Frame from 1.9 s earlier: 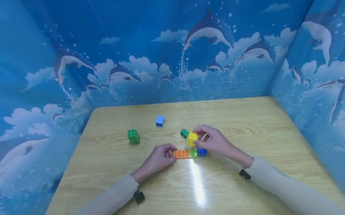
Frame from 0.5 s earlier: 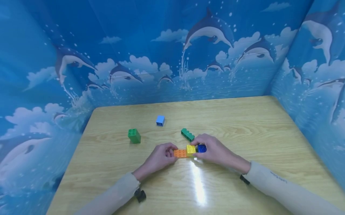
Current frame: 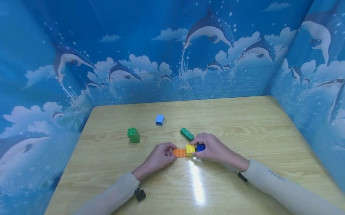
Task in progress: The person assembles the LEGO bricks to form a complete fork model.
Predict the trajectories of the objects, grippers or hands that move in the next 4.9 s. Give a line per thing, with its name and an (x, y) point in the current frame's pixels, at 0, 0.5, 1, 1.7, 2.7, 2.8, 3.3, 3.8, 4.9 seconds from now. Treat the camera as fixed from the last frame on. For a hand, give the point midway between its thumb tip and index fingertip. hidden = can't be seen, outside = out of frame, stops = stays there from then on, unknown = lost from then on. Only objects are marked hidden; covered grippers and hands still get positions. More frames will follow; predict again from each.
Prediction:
left hand: (177, 155) (177, 155) (177, 156) (177, 154) (163, 134) (161, 131) (159, 123) (159, 121) (162, 122)

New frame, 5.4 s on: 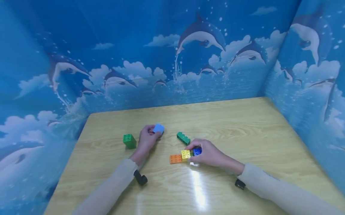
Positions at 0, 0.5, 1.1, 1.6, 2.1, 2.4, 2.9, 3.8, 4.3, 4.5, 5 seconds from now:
light blue square brick: (158, 129) (160, 136) (166, 141) (168, 146) (169, 151) (170, 153) (172, 156) stops
left hand: (157, 130) (159, 136) (164, 140) (167, 145) (169, 151) (169, 154) (171, 157) (173, 159) (172, 159) (172, 160) (168, 154)

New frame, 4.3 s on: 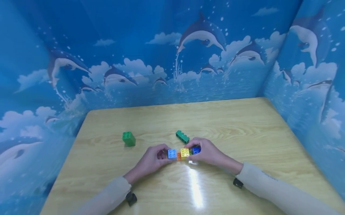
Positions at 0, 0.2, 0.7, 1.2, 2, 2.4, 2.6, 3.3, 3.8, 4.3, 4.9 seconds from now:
dark green long brick: (182, 137) (182, 137) (182, 137) (182, 137) (182, 137) (183, 137) (182, 137) (177, 139) stops
left hand: (171, 157) (171, 158) (168, 152) (170, 138) (178, 129) (180, 131) (180, 133) (174, 132) (173, 137) (172, 140) (171, 140)

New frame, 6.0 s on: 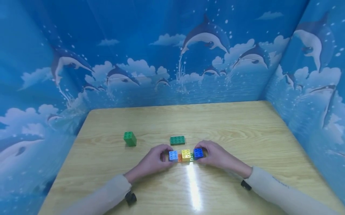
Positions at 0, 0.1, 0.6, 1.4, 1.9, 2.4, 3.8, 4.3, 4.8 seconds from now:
yellow square brick: (186, 155) (186, 155) (186, 154) (179, 141) (177, 137) stops
light blue square brick: (173, 156) (173, 156) (173, 154) (167, 142) (165, 137) stops
orange flat plate: (180, 158) (180, 158) (180, 157) (173, 146) (171, 141) stops
lime green flat plate: (192, 158) (192, 157) (192, 157) (186, 145) (183, 140) stops
dark blue square brick: (198, 153) (199, 153) (199, 152) (192, 140) (188, 135) stops
left hand: (174, 158) (175, 158) (174, 156) (167, 144) (164, 138) (166, 137) stops
right hand: (195, 157) (195, 157) (195, 157) (190, 142) (188, 137) (189, 136) (177, 134) stops

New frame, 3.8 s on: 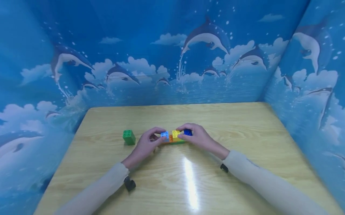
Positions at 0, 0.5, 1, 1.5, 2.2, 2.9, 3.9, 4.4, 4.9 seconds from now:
left hand: (166, 134) (167, 133) (167, 134) (167, 134) (160, 137) (145, 144) (126, 137) (129, 136) (131, 138)

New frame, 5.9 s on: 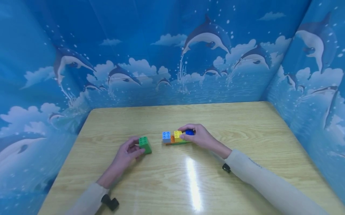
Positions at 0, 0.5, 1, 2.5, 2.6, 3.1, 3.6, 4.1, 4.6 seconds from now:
tall green square brick: (145, 145) (157, 148) (171, 150) (182, 153) stops
left hand: (143, 145) (155, 148) (170, 149) (181, 153) (181, 153) (177, 155) (162, 145) (167, 138) (170, 140)
right hand: (179, 133) (178, 133) (179, 133) (179, 134) (179, 134) (179, 134) (178, 134) (186, 131) (185, 139)

